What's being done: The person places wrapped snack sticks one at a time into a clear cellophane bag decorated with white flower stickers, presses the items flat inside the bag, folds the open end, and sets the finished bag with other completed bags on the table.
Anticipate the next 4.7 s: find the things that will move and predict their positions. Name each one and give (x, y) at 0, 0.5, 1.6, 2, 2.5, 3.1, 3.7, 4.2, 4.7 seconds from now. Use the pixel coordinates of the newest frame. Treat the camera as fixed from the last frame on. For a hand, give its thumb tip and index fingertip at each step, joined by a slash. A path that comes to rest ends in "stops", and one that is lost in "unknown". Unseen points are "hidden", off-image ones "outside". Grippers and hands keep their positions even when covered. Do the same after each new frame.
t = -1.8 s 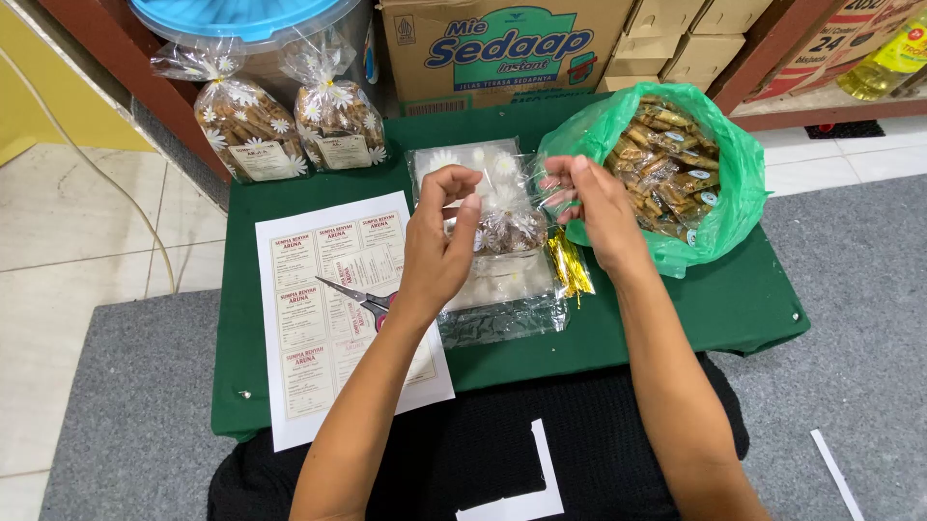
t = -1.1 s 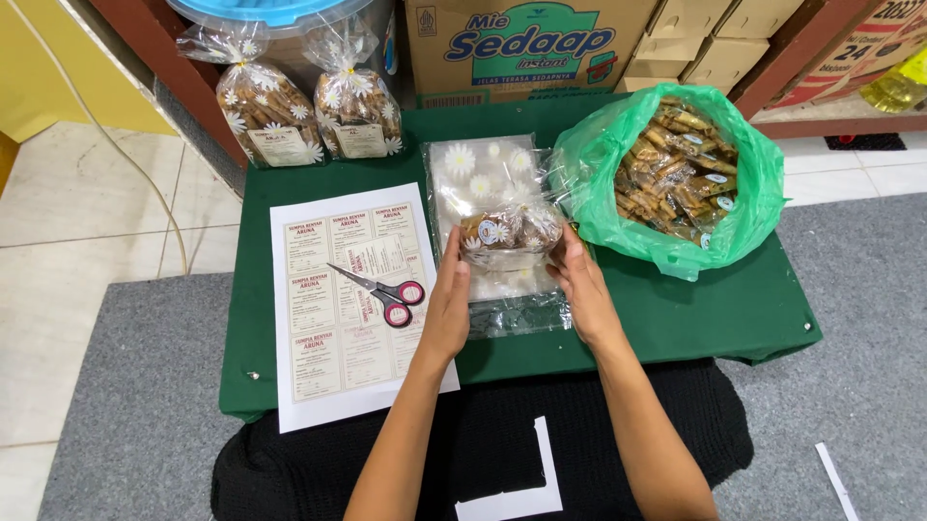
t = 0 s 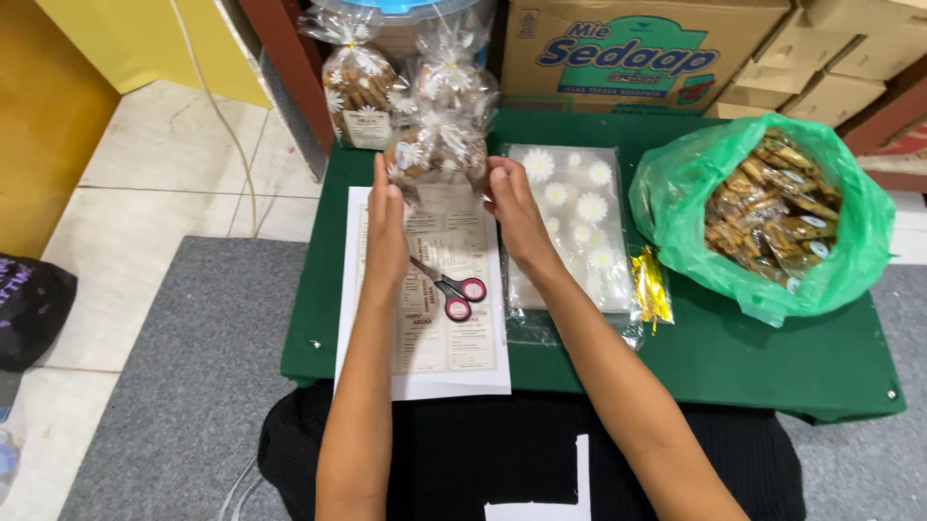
filled daisy-print snack bag with gold tie: (439, 156) (352, 140) stops
left hand: (393, 185)/(380, 153) (295, 149)/(293, 128) (298, 145)/(287, 126) (301, 149)/(288, 130) (298, 169)/(285, 157) (443, 236)/(427, 192) (554, 332)/(575, 291) (572, 316)/(575, 300) (576, 318)/(581, 305)
right hand: (499, 170)/(489, 157) (393, 139)/(396, 134) (377, 145)/(384, 134) (378, 146)/(387, 129) (426, 156)/(425, 144) (543, 219)/(537, 199) (597, 324)/(586, 320) (571, 336)/(566, 310) (576, 327)/(569, 319)

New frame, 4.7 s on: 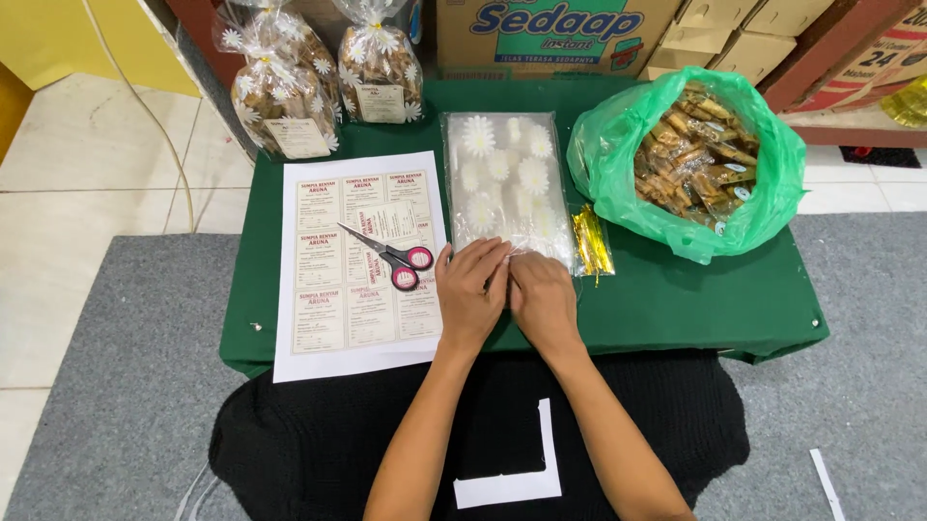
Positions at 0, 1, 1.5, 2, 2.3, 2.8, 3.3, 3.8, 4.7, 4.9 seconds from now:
clear cellophane bag with white daisies: (505, 195) (538, 275) (629, 293) (559, 226) (553, 212) (541, 199) (541, 197) (537, 192) (541, 195) (546, 196)
left hand: (508, 258)/(512, 245) (472, 268)/(503, 237) (469, 319)/(502, 260) (496, 213)/(495, 211) (483, 190)/(479, 186) (467, 191)/(462, 188) (459, 187)/(454, 187) (454, 188)/(448, 186) (457, 183)/(457, 184) (453, 191)/(459, 187)
right hand: (513, 270)/(506, 263) (595, 313)/(585, 313) (727, 296)/(742, 304) (639, 245)/(667, 225) (646, 213)/(664, 215) (627, 186)/(660, 164) (639, 176)/(650, 187) (627, 170)/(638, 180) (647, 174)/(606, 159) (666, 176)/(631, 173)

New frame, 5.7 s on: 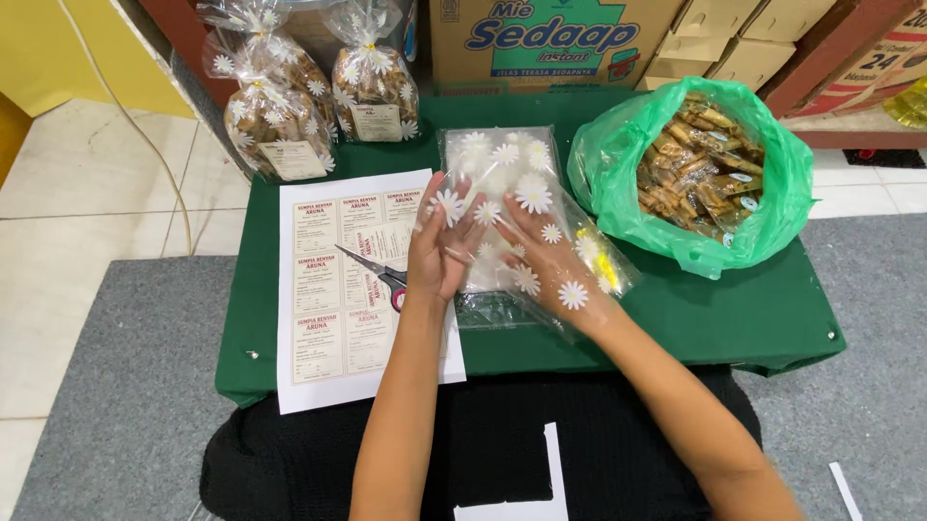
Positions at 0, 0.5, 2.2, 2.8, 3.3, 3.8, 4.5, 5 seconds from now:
clear cellophane bag with white daisies: (521, 239) (518, 237) (507, 227) (507, 234) (495, 214) (501, 229) (507, 223) (497, 201)
left hand: (440, 206)/(436, 176) (425, 196)/(452, 177) (420, 202)/(444, 185) (420, 205)/(441, 194) (408, 206)/(425, 190) (409, 205)/(428, 187) (424, 204)/(443, 187) (413, 206)/(427, 191)
right hand: (503, 259)/(489, 221) (499, 225)/(497, 185) (507, 241)/(487, 231) (496, 227)/(490, 186) (523, 238)/(499, 227) (490, 231)/(486, 240) (513, 249)/(486, 237) (555, 214)/(532, 218)

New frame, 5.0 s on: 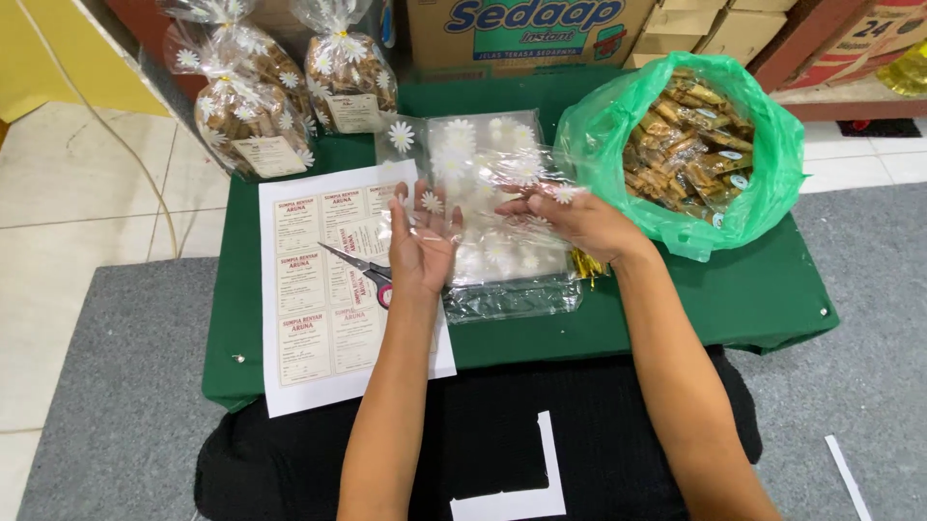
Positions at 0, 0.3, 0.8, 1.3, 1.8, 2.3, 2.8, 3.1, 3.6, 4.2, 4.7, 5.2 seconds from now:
clear cellophane bag with white daisies: (475, 191) (468, 175) (474, 185) (475, 186) (473, 188) (473, 184) (483, 187) (486, 204) (484, 205) (472, 232) (471, 226) (472, 224)
wrapped snack sticks with round sticker: hidden hidden (640, 181) (647, 177) (645, 176) (655, 200) (525, 227) (471, 214) (453, 217) (429, 221) (426, 215) (432, 212)
left hand: (389, 202)/(402, 185) (384, 201)/(395, 184) (388, 201)/(399, 183) (387, 200)/(399, 183) (386, 199)/(397, 182) (385, 199)/(397, 182) (392, 199)/(406, 182) (394, 199)/(417, 180) (400, 202)/(407, 197) (402, 203)/(406, 192) (399, 203)/(408, 190) (415, 203)/(417, 190)
right hand: (534, 203)/(511, 207) (623, 158)/(606, 164) (639, 196)/(646, 176) (657, 170)/(655, 168) (638, 191)/(651, 158) (664, 221)/(673, 185) (546, 240)/(546, 217) (489, 227)/(490, 207) (457, 235)/(464, 216) (460, 248)/(451, 226) (449, 249)/(444, 226) (432, 242)/(434, 214)

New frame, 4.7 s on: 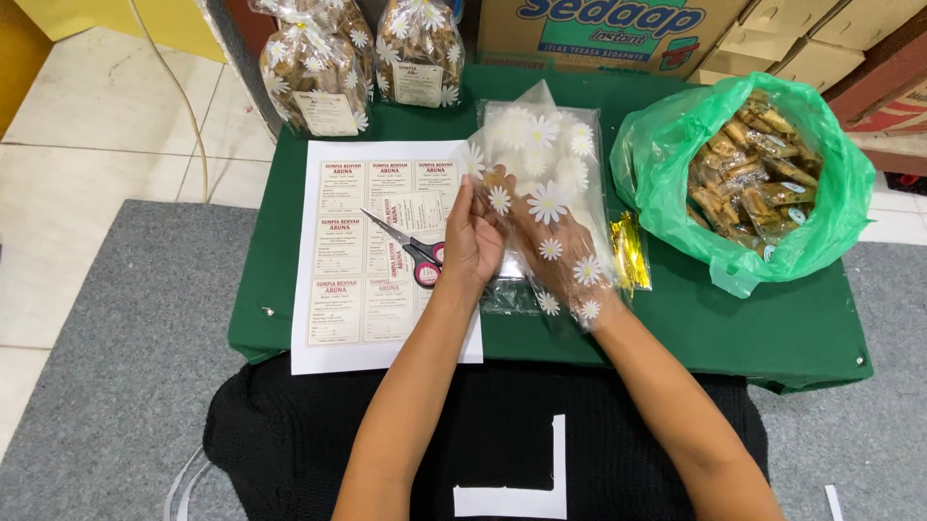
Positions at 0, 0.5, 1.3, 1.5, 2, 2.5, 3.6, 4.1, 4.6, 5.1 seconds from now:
clear cellophane bag with white daisies: (539, 214) (543, 213) (544, 192) (544, 192) (543, 190) (529, 195) (531, 188) (528, 188) (538, 186) (553, 194)
wrapped snack sticks with round sticker: hidden hidden hidden hidden hidden (733, 210) (751, 245) (621, 275) (538, 215) (517, 205)
left hand: (468, 179)/(478, 168) (490, 182)/(492, 169) (482, 176)/(491, 168) (483, 177)/(494, 169) (475, 175)/(485, 171) (473, 176)/(482, 173) (474, 175)/(488, 168) (465, 175)/(478, 171) (478, 176)/(487, 170) (493, 181)/(498, 179)
right hand: (516, 234)/(515, 209) (499, 224)/(506, 196) (513, 227)/(504, 211) (508, 229)/(498, 206) (590, 268)/(574, 245) (722, 215)/(723, 205) (780, 245)/(760, 229) (639, 284)/(624, 256) (558, 249)/(554, 228) (525, 214)/(525, 180)

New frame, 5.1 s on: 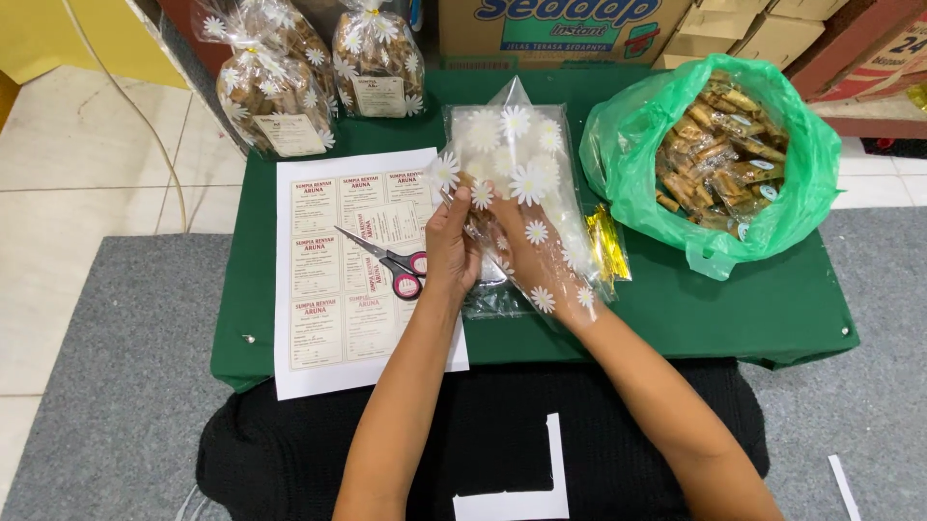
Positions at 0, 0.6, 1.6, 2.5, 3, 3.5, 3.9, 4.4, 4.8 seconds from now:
wrapped snack sticks with round sticker: hidden hidden hidden (709, 152) (746, 158) (696, 257) (607, 279) (535, 222) (490, 217)
right hand: (494, 223)/(491, 189) (499, 254)/(481, 218) (710, 187)/(705, 179) (701, 148)/(709, 145) (738, 183)/(747, 165) (694, 260)/(709, 237) (611, 289)/(615, 260) (544, 245)/(548, 222) (505, 235)/(487, 189)

